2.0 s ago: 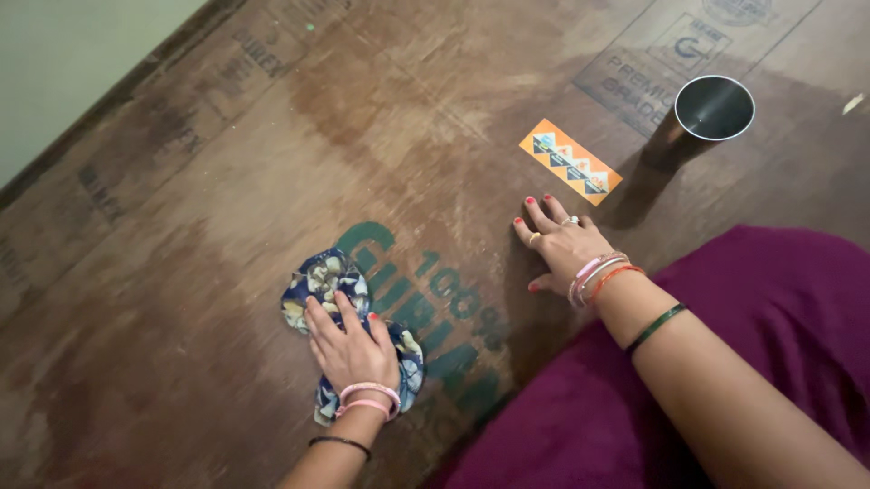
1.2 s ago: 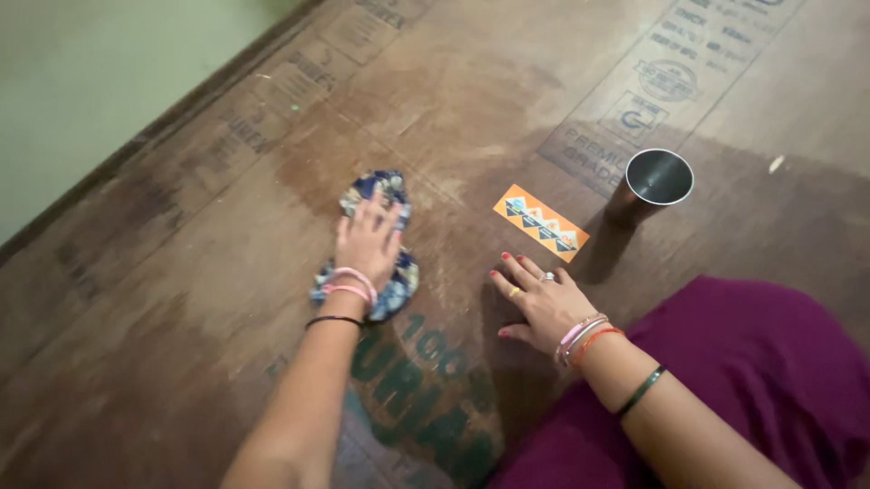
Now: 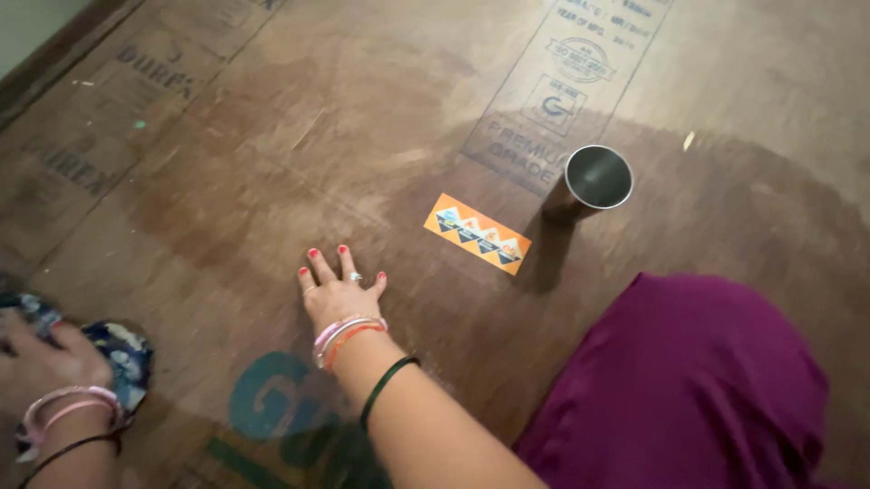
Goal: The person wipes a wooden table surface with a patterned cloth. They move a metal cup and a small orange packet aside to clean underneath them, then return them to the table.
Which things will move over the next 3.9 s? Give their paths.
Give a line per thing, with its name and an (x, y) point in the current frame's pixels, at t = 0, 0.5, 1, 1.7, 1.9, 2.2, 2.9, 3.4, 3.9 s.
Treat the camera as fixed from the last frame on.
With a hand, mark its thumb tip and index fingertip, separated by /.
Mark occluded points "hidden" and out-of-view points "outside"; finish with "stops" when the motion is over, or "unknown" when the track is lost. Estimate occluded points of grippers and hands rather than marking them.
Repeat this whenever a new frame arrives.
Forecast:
blue floral patterned cloth: (75, 360) (109, 312) (127, 296) (110, 215) (245, 155) (84, 185) (180, 223) (248, 250) (264, 245)
left hand: (65, 331)/(18, 324) (138, 272)/(111, 273) (141, 286)/(107, 262) (139, 187)/(117, 188) (259, 139)/(231, 114) (86, 183)/(58, 161) unknown
right hand: (330, 335)/(306, 266) (324, 329)/(314, 242) (342, 273)/(327, 219) (342, 283)/(327, 229) (342, 306)/(326, 230) (351, 289)/(328, 223) (347, 298)/(332, 220) (309, 278)/(317, 232) (363, 301)/(337, 242)

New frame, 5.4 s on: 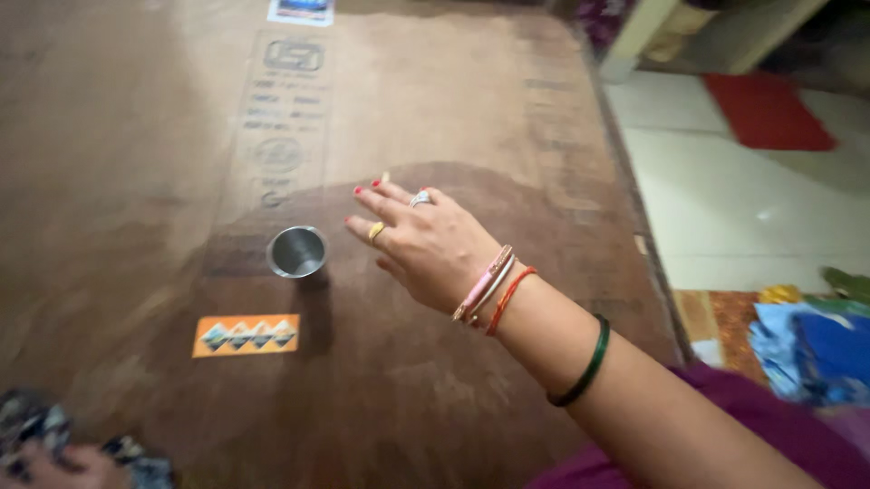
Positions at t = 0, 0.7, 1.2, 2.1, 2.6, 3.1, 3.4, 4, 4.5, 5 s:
blue floral patterned cloth: (61, 441) (16, 455) (148, 351) (422, 227) (422, 227) (422, 227) (422, 227) (442, 221) (449, 235) (392, 235)
steel cup: (298, 255) (298, 255) (347, 230) (557, 182) (575, 159) (583, 135) (590, 173) stops
left hand: (72, 430)/(43, 424) (45, 439)/(2, 430) (175, 326)/(145, 321) (512, 247)/(505, 191) (533, 198)/(514, 165) (554, 171)/(532, 130) (517, 210)/(505, 164) (455, 244)/(459, 220) (448, 221)/(443, 212) (361, 212)/(381, 215)
right hand: (389, 264)/(358, 223) (300, 325)/(262, 277) (346, 265)/(338, 267) (525, 214)/(513, 205) (523, 236)/(525, 188) (541, 262)/(547, 218) (550, 263)/(554, 222) (531, 262)/(522, 226) (545, 267)/(538, 228) (578, 285)/(572, 241)

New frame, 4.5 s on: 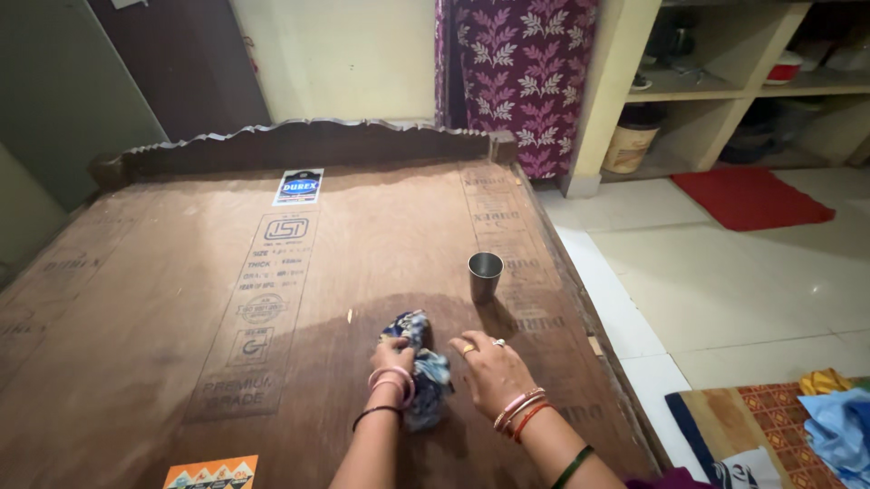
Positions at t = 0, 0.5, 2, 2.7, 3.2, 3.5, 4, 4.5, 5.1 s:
blue floral patterned cloth: (415, 364) (358, 367) (230, 304) stops
left hand: (408, 350)/(405, 343) (325, 355)/(343, 355) (179, 479)/(150, 480) outside/(132, 467) outside/(117, 486) outside/(107, 486) outside/(138, 476) outside/(142, 466) (196, 409)/(173, 357)
right hand: (469, 376)/(455, 341) (481, 384)/(465, 346) (280, 391)/(258, 351) (241, 467)/(219, 426) (130, 457)/(117, 406) (63, 475)/(76, 428) (106, 416)/(99, 404) (116, 410)/(102, 401) (137, 328)/(131, 256)

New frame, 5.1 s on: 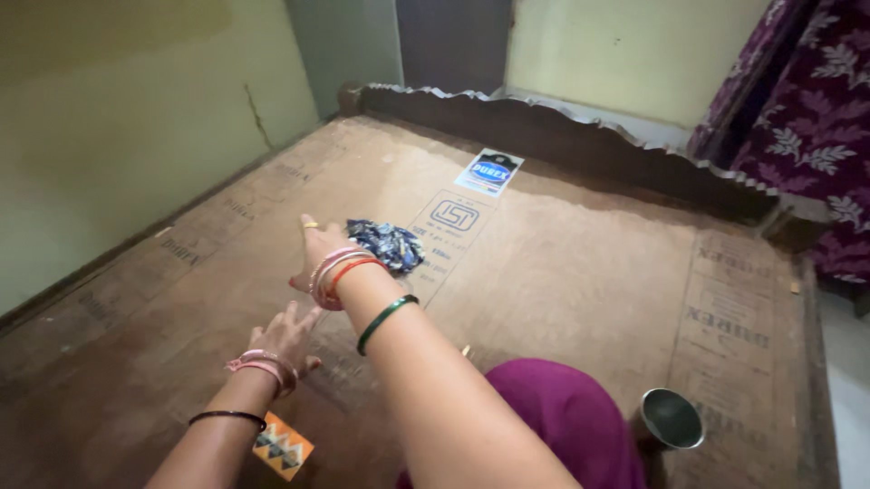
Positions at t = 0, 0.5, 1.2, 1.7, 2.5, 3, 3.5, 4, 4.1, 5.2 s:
blue floral patterned cloth: (386, 247) (385, 249) (393, 196) (486, 260) (487, 211) (402, 193) (463, 175) (626, 269) (623, 286) (514, 230)
left hand: (316, 366)/(316, 310) (390, 281)/(378, 244) (421, 190)/(416, 174) (458, 220)/(468, 198) (485, 213)/(501, 192) (400, 181)/(403, 168) (466, 188)/(475, 169) (590, 280)/(618, 264) (580, 278)/(605, 278) (525, 239)/(527, 209)
right hand: (291, 289)/(311, 219) (399, 240)/(420, 232) (417, 201)/(429, 203) (444, 206)/(450, 198) (456, 184)/(461, 181) (469, 188)/(471, 186) (480, 182)/(481, 177) (486, 180)/(490, 173) stops

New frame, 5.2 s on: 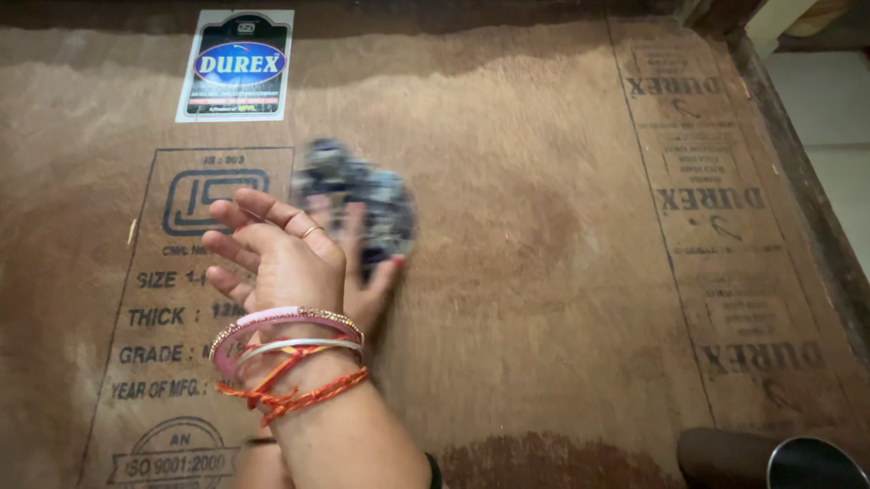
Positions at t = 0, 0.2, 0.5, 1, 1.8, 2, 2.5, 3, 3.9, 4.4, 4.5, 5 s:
blue floral patterned cloth: (353, 204) (475, 220) (564, 343) (511, 320) (141, 307) (310, 362) outside outside outside outside outside outside
left hand: (382, 262)/(360, 205) (468, 272)/(486, 223) (535, 383)/(570, 350) (472, 347)/(486, 310) (214, 368)/(163, 335) (351, 408)/(310, 357) outside outside outside outside outside outside
right hand: (243, 225)/(244, 198) (256, 223)/(257, 198) (247, 237)/(249, 213) (231, 258)/(235, 232) (168, 325)/(165, 300) (153, 357)/(154, 328) (103, 430)/(99, 398) outside outside outside outside outside

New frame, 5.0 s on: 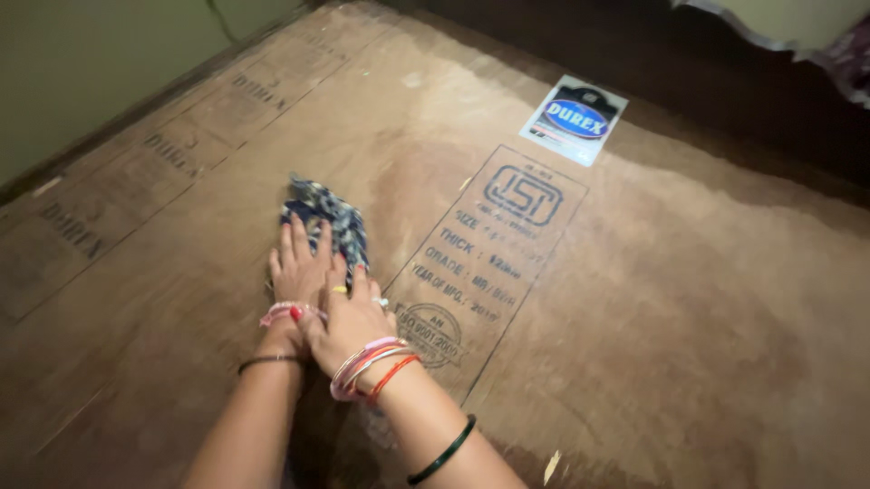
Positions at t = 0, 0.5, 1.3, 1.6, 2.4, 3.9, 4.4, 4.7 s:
blue floral patterned cloth: (324, 231) (289, 251) (293, 172) (384, 188) (17, 241) (443, 306) (330, 375) (601, 385)
left hand: (344, 258)/(328, 220) (271, 287)/(269, 259) (313, 194)/(296, 165) (380, 226)/(395, 196) (60, 238)/outside (438, 359)/(442, 309) (392, 408)/(370, 359) (527, 418)/(529, 368)
right hand: (296, 315)/(341, 257) (294, 337)/(331, 281) (294, 289)/(339, 257) (297, 281)/(335, 251) (281, 305)/(310, 269) (324, 318)/(360, 269) (402, 282)/(443, 235) (408, 293)/(442, 243)

